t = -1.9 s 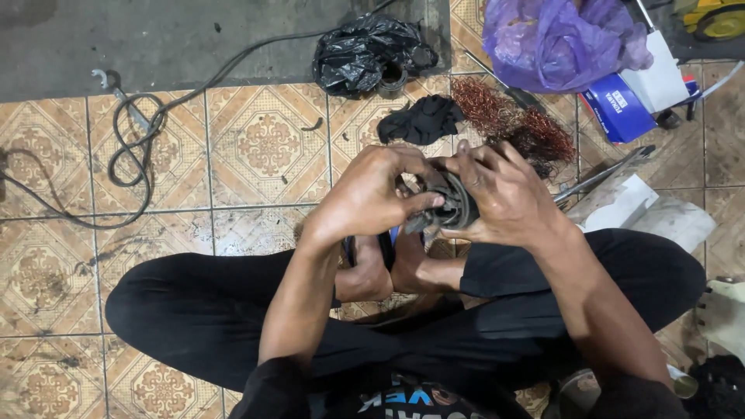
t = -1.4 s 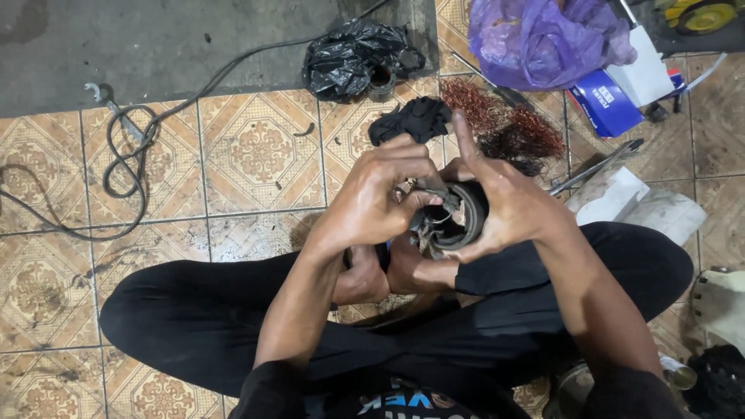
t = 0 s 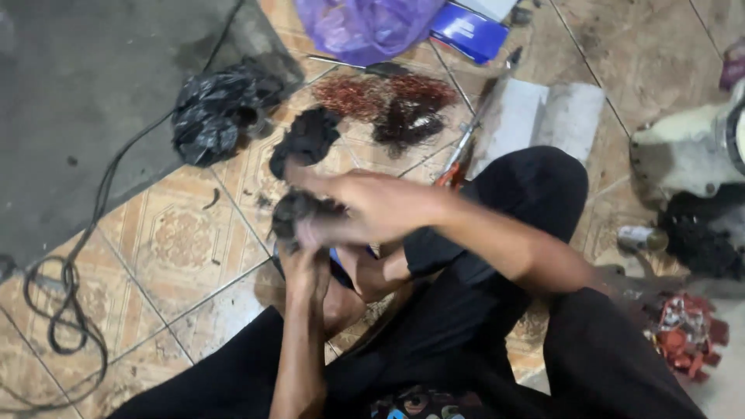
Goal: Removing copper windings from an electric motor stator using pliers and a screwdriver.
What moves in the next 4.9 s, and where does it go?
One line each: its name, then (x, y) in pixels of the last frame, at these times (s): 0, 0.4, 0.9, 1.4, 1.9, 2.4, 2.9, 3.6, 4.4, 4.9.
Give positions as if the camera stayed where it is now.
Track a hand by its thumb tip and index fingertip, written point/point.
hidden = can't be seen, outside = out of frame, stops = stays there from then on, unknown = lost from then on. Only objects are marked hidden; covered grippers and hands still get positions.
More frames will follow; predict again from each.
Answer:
cylindrical metal motor stator: (304, 219) (250, 259) (247, 243) (266, 268) (250, 279) (270, 269) (275, 253) (280, 246) (289, 238) (262, 252)
orange-handled pliers: (452, 172) (452, 172) (452, 172) (400, 179) (350, 185) (357, 206) (355, 200) (355, 199) (357, 207) (340, 194)
grey insulation scrap: hidden hidden hidden hidden hidden hidden hidden (301, 209) (291, 181) (257, 169)
left hand: (317, 232)/(302, 213) (234, 263)/(237, 243) (290, 251)/(247, 234) (306, 270)/(240, 242) (291, 285)/(232, 253) (305, 285)/(267, 247) (310, 262)/(256, 235) (313, 250)/(269, 229) (316, 241)/(298, 222) (294, 243)/(243, 232)
right hand: (316, 218)/(289, 185) (500, 178)/(494, 176) (428, 153)/(435, 163) (430, 70)/(427, 82) (349, 203)/(366, 205) (356, 224)/(351, 223) (356, 222)/(371, 214) (349, 217)/(368, 219) (350, 197)/(355, 215) (336, 192)/(346, 206)

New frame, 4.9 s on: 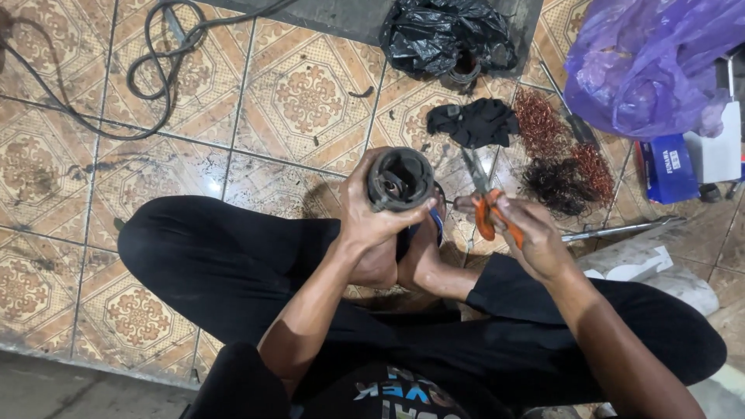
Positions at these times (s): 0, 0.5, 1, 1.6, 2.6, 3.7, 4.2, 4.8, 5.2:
cylindrical metal motor stator: (400, 180) (357, 162) (362, 174) (367, 198) (351, 129) (395, 154) (406, 154) (410, 156) (413, 152)
orange-handled pliers: (487, 198) (553, 164) (686, 130) (706, 146) (495, 99) (489, 134) (491, 134) (474, 151) (480, 128)
left hand: (434, 202)/(404, 151) (348, 139)/(358, 155) (337, 165)/(359, 151) (385, 224)/(371, 176) (360, 112)/(344, 120) (420, 169)/(384, 116) (422, 167)/(398, 116) (437, 176)/(405, 124) (436, 174)/(402, 122)
right hand: (502, 199)/(493, 215) (579, 163)/(543, 161) (730, 140)/(672, 137) (744, 154)/(688, 134) (468, 97)/(480, 102) (449, 155)/(470, 152) (436, 148)/(469, 169) (435, 143)/(457, 167) (466, 138)/(459, 146)

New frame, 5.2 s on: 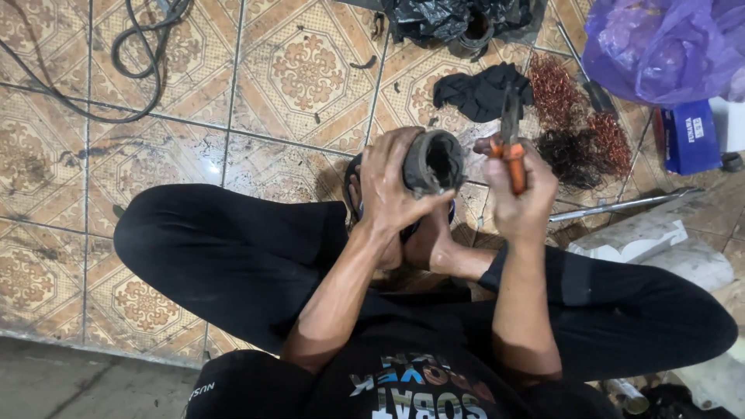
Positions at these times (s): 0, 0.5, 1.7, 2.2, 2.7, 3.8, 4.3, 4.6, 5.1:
cylindrical metal motor stator: (433, 163) (390, 146) (414, 189) (410, 133) (412, 137) (376, 119) stops
orange-handled pliers: (510, 145) (449, 163) (500, 205) (461, 169) stops
black cloth rag: (483, 92) (483, 92) (483, 92) (483, 92) (473, 102) (493, 75) (533, 82) (413, 75) (404, 94)
left hand: (460, 189)/(424, 134) (426, 159)/(376, 123) (442, 231)/(432, 170) (430, 155)/(397, 116) (418, 161)/(410, 117) (402, 60)/(480, 32) (419, 72)/(463, 75) (390, 50)/(415, 61) (405, 98)/(435, 96)
right hand: (494, 154)/(484, 159) (455, 173)/(455, 183) (510, 210)/(517, 226) (492, 149)/(497, 149) (471, 114)/(475, 99) (518, 90)/(505, 62) (569, 69)/(540, 75) (419, 98)/(421, 94) (403, 90)/(412, 94)

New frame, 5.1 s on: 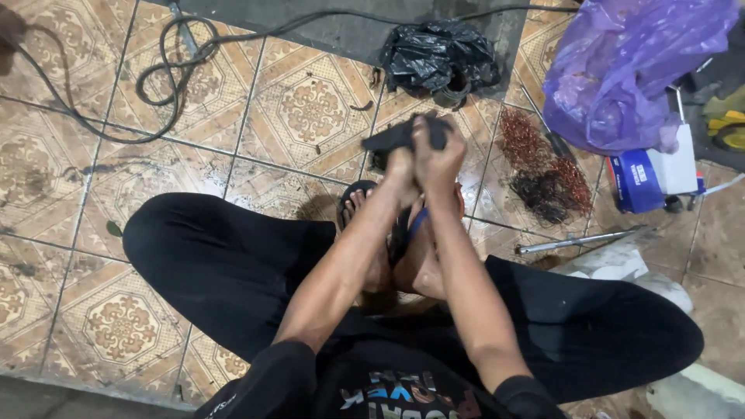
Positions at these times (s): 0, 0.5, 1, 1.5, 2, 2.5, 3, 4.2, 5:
cylindrical metal motor stator: (378, 159) (378, 159) (378, 159) (378, 159) (378, 159) (378, 159) (384, 158) (389, 350) (390, 369)
orange-handled pliers: (460, 200) (460, 200) (460, 200) (460, 200) (460, 200) (460, 200) (453, 182) outside hidden
black cloth rag: (410, 136) (483, 161) (445, 120) (420, 105) (434, 123) (492, 124) stops
left hand: (410, 141)/(436, 139) (494, 167)/(489, 155) (466, 116)/(456, 128) (414, 93)/(433, 104) (455, 130)/(429, 111) (360, 119)/(351, 126) (366, 136)/(371, 156) (374, 320)/(397, 189) (316, 269)/(442, 256)
right hand: (415, 127)/(421, 131) (470, 126)/(463, 99) (523, 127)/(460, 98) (492, 120)/(440, 95) (460, 113)/(457, 112) (524, 138)/(499, 140) (438, 198)/(457, 201) (503, 245)/(478, 231) outside

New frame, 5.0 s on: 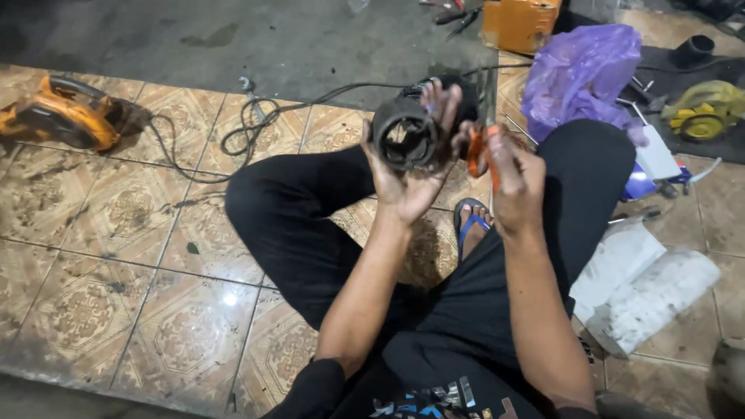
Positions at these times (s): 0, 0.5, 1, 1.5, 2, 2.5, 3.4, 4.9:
cylindrical metal motor stator: (404, 133) (420, 163) (423, 161) (404, 146) (391, 161) (398, 166) (409, 166) (428, 177)
orange-handled pliers: (485, 137) (471, 144) (455, 142) (396, 136) (403, 138) (401, 204) (426, 205) (456, 186)
left hand: (362, 117)/(424, 103) (379, 150)/(409, 149) (398, 144)/(411, 145) (377, 148)/(402, 137) (364, 157)/(397, 137) (376, 156)/(412, 140) (379, 168)/(403, 152) (415, 168)/(434, 163)
right hand: (495, 131)/(473, 166) (441, 172)/(458, 180) (444, 162)/(462, 168) (459, 153)/(446, 147) (498, 161)/(474, 162) (473, 246)/(450, 259) (474, 231)/(474, 262) (514, 242)/(527, 238)

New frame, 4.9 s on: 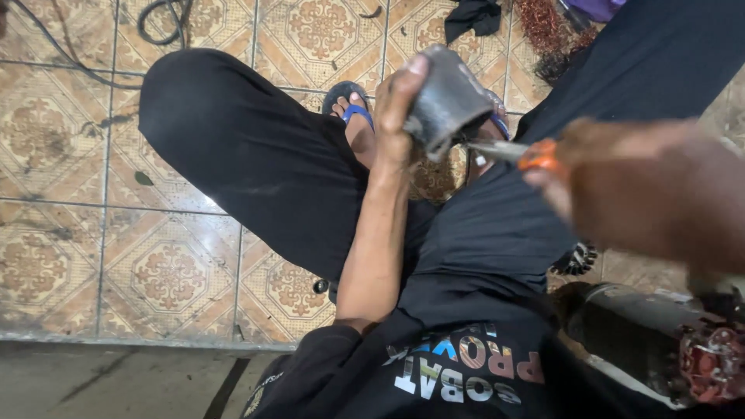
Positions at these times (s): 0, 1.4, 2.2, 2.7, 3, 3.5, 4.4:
cylindrical metal motor stator: (446, 100) (409, 113) (437, 120) (430, 102) (420, 107) (433, 107) (448, 103)
orange-handled pliers: (526, 155) (468, 204) (482, 201) (461, 198) (460, 212) (470, 199) (483, 192)
left hand: (420, 77)/(444, 58) (369, 108)/(439, 59) (386, 135)/(450, 65) (391, 115)/(453, 55) (361, 98)/(442, 52) (380, 105)/(450, 53) (378, 71)/(429, 59)
right hand: (555, 181)/(571, 171) (498, 206)/(503, 238) (506, 208)/(496, 253) (477, 209)/(444, 210) (486, 223)/(467, 237) (496, 211)/(452, 198) (508, 194)/(505, 223)

